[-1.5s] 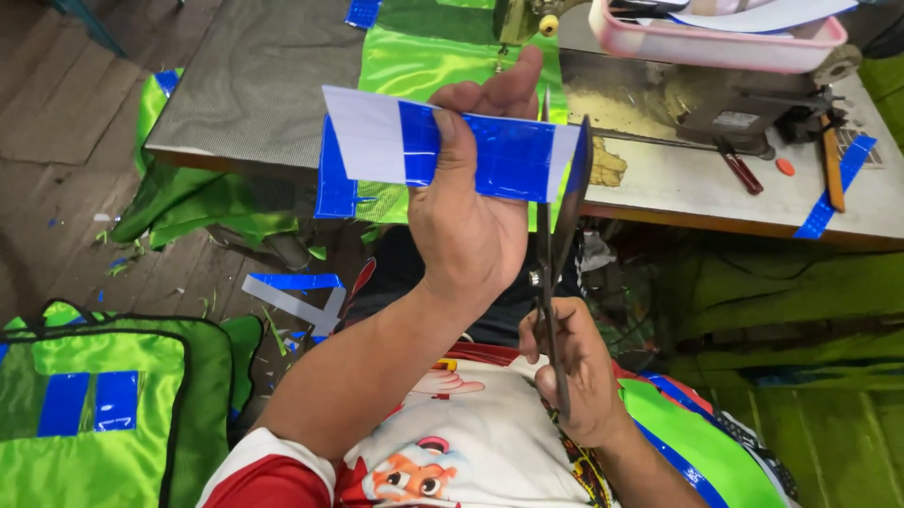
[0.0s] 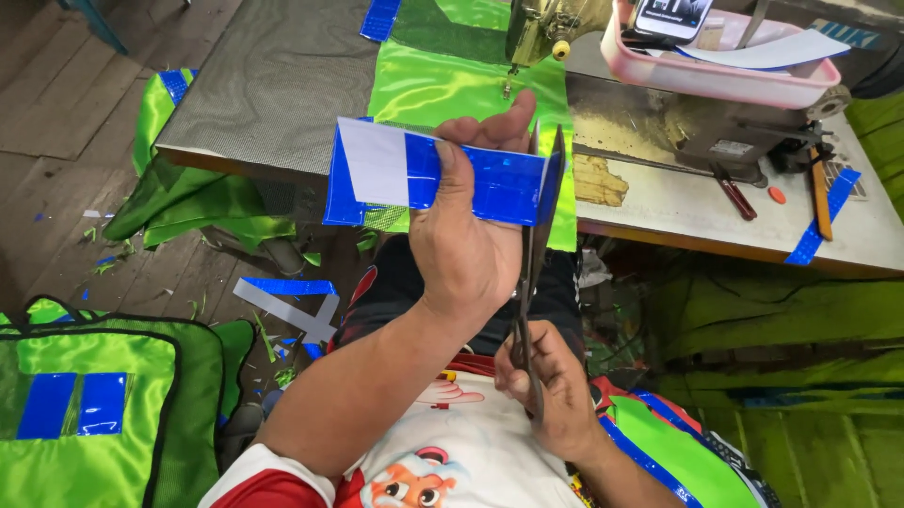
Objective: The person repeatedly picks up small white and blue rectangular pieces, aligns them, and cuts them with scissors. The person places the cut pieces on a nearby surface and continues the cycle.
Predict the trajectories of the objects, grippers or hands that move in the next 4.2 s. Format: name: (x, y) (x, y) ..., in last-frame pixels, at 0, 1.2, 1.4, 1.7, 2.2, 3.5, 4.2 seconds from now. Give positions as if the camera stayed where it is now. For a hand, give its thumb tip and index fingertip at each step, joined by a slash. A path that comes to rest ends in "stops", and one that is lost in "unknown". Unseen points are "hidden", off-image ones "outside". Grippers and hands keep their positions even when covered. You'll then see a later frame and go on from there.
large black scissors: (531, 268) (529, 261) (532, 256) (528, 254) (530, 250) (634, 206) (626, 201)
short blue reflective piece with white back: (475, 181) (478, 195) (480, 200) (479, 202) (479, 207) (479, 303) (480, 276)
white-backed rectangular piece: (438, 174) (441, 187) (445, 191) (444, 194) (445, 196) (530, 277) (531, 260)
left hand: (445, 150)/(476, 133) (451, 165)/(478, 152) (456, 172)/(486, 154) (454, 173)/(485, 158) (454, 178)/(482, 163) (525, 314)/(526, 332) (509, 290)/(515, 302)
right hand: (517, 369)/(509, 354) (503, 353)/(501, 340) (509, 349)/(503, 334) (503, 345)/(499, 328) (509, 341)/(502, 325) (543, 284)/(579, 264) (530, 261)/(569, 243)

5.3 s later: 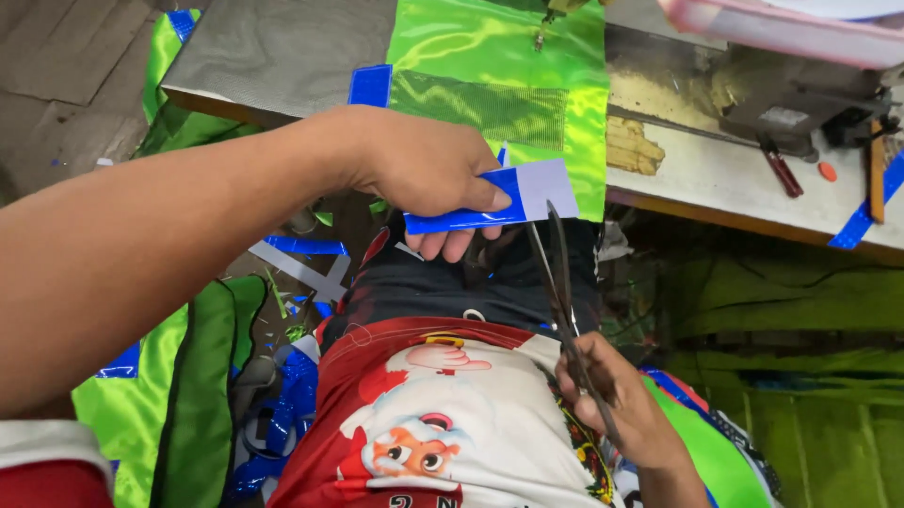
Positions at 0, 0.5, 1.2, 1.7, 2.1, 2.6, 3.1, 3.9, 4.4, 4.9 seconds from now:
large black scissors: (564, 317) (561, 306) (550, 306) (543, 306) (538, 300) (538, 297) (624, 337) (762, 197) (738, 165) (717, 137)
short blue reflective piece with white back: (466, 205) (496, 241) (489, 246) (487, 245) (483, 250) (491, 273) (608, 305) (479, 277) (441, 283) (527, 280)
white-backed rectangular piece: (523, 195) (553, 236) (548, 241) (544, 239) (541, 245) hidden hidden hidden hidden hidden
left hand: (508, 203)/(479, 240) (538, 243)/(511, 273) (529, 248)/(504, 280) (526, 249)/(497, 283) (523, 253)/(495, 286) (522, 280)/(502, 311) (634, 324)/(610, 342) (501, 259)/(508, 275) (455, 273)/(466, 281) (541, 262)/(552, 257)
right hand: (576, 399)/(567, 373) (563, 395)/(561, 364) (545, 393)/(549, 371) (532, 389)/(546, 373) (520, 382)/(540, 366) (513, 374)/(538, 359) (573, 387)/(586, 387) (743, 252)/(787, 243) unknown

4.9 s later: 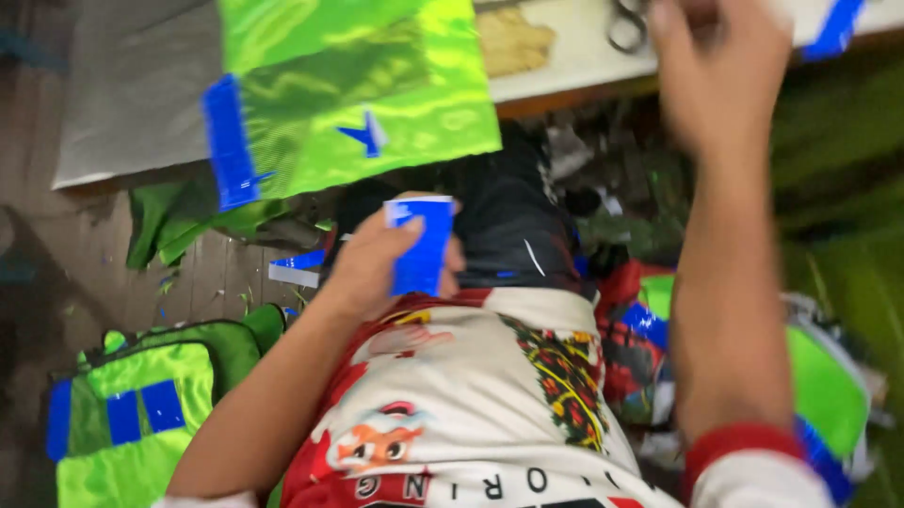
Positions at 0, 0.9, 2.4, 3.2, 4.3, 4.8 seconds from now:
short blue reflective piece with white back: (421, 247) (394, 248) (429, 262) (504, 263) (823, 204) (683, 177)
white-backed rectangular piece: hidden (364, 235) (339, 175) (456, 174) outside outside
left hand: (422, 225)/(447, 211) (365, 235)/(389, 225) (326, 154)/(348, 126) (445, 180)/(444, 172) outside (680, 200)/(676, 224)

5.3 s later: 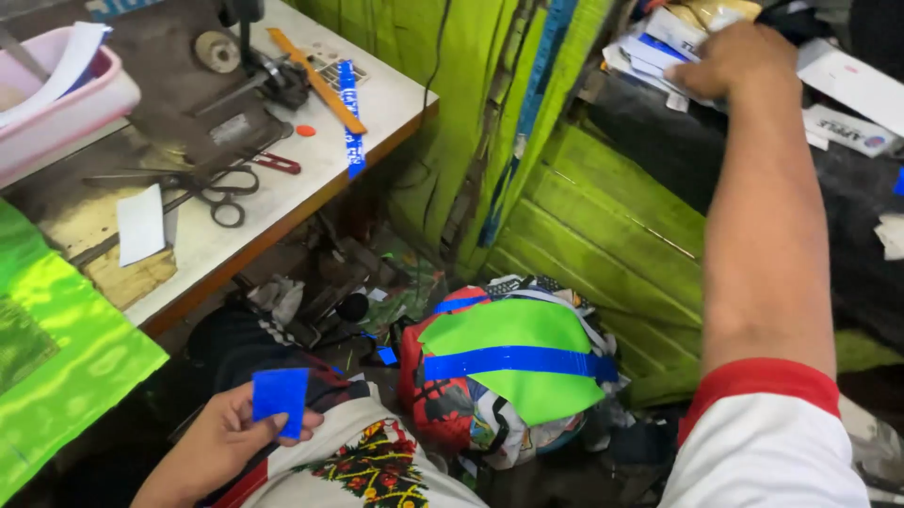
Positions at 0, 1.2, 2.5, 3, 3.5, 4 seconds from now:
short blue reflective piece with white back: (280, 399) (256, 399) (214, 398) (124, 436) (102, 464) (125, 462)
left hand: (289, 414)/(304, 403) (283, 416)/(280, 426) (224, 401)/(233, 397) (142, 433)/(155, 404) (131, 460)/(143, 424) (150, 460)/(167, 435)

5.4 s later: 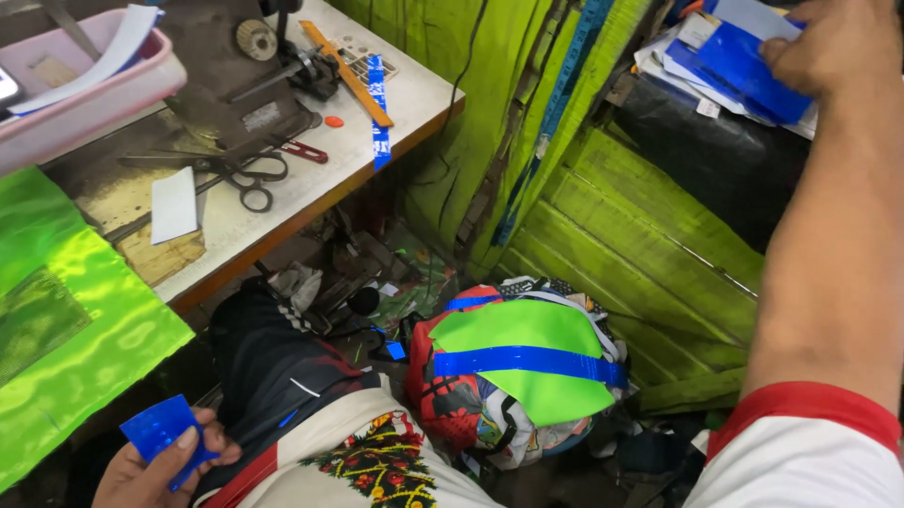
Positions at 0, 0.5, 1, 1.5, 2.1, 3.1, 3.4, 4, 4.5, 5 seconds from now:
short blue reflective piece with white back: (169, 439) (222, 324) outside outside outside outside outside outside outside outside
long blue reflective strip: (749, 73) (352, 199) outside outside outside outside outside outside outside outside
stack of white-backed blue strips: (757, 20) (374, 119) (139, 412) (101, 480) outside outside (131, 484) (162, 464) (119, 462) (122, 463)
left hand: (194, 436)/(212, 416) (268, 338)/(268, 310) (0, 489)/(1, 473) outside outside outside/(40, 505) outside/(21, 499) (54, 497)/outside (75, 507)/outside (90, 505)/outside
right hand: (768, 43)/(796, 14) (383, 184)/(412, 176) (160, 418)/(158, 427) (106, 496)/outside outside (121, 503)/outside (130, 461)/(125, 471) (150, 450)/(148, 463) (153, 462)/(145, 477) (154, 475)/(140, 491)

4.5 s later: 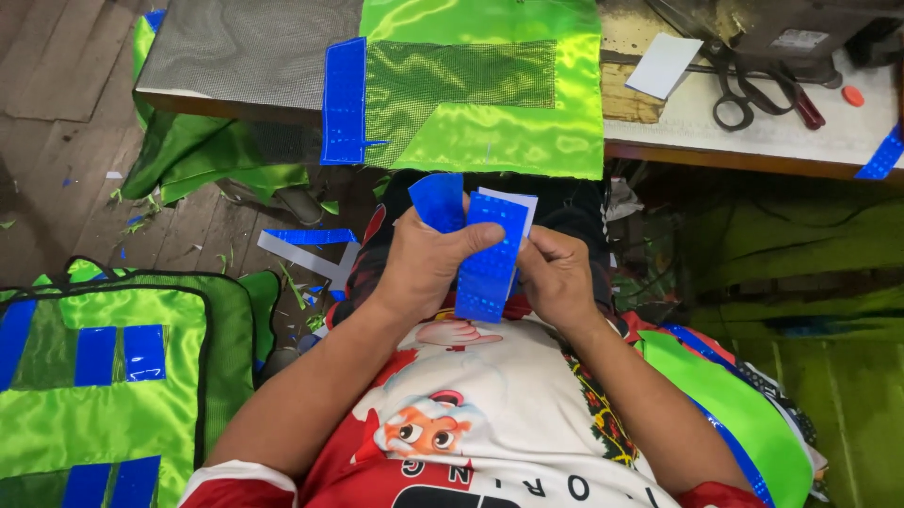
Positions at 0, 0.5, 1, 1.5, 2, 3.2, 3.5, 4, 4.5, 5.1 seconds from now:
short blue reflective piece with white back: (439, 203) (442, 208) (443, 209) (443, 211) (436, 205) (410, 219) (444, 244) (485, 273) (479, 267) (492, 265)
long blue reflective strip: (490, 258) (493, 263) (494, 265) (495, 268) (498, 255) (495, 258) (496, 256) (507, 238) (511, 252) (518, 240)
stack of white-backed blue strips: (523, 223) (524, 226) (525, 227) (504, 201) (503, 195) (498, 199) (496, 200) (495, 206) (498, 208) (512, 197)
left hand: (507, 230)/(480, 222) (510, 236)/(483, 219) (511, 234)/(484, 223) (508, 235)/(483, 226) (474, 207)/(466, 202) (425, 219)/(437, 212) (448, 237)/(466, 241) (488, 270)/(494, 284) (472, 274)/(487, 281) (460, 278)/(488, 279)
right hand: (520, 241)/(504, 244) (516, 249)/(498, 250) (518, 246)/(497, 248) (523, 247)/(502, 258) (522, 238)/(505, 245) (516, 237)/(501, 241) (517, 239)/(499, 244) (516, 247)/(499, 259) (520, 249)/(502, 263) (531, 243)/(516, 258)

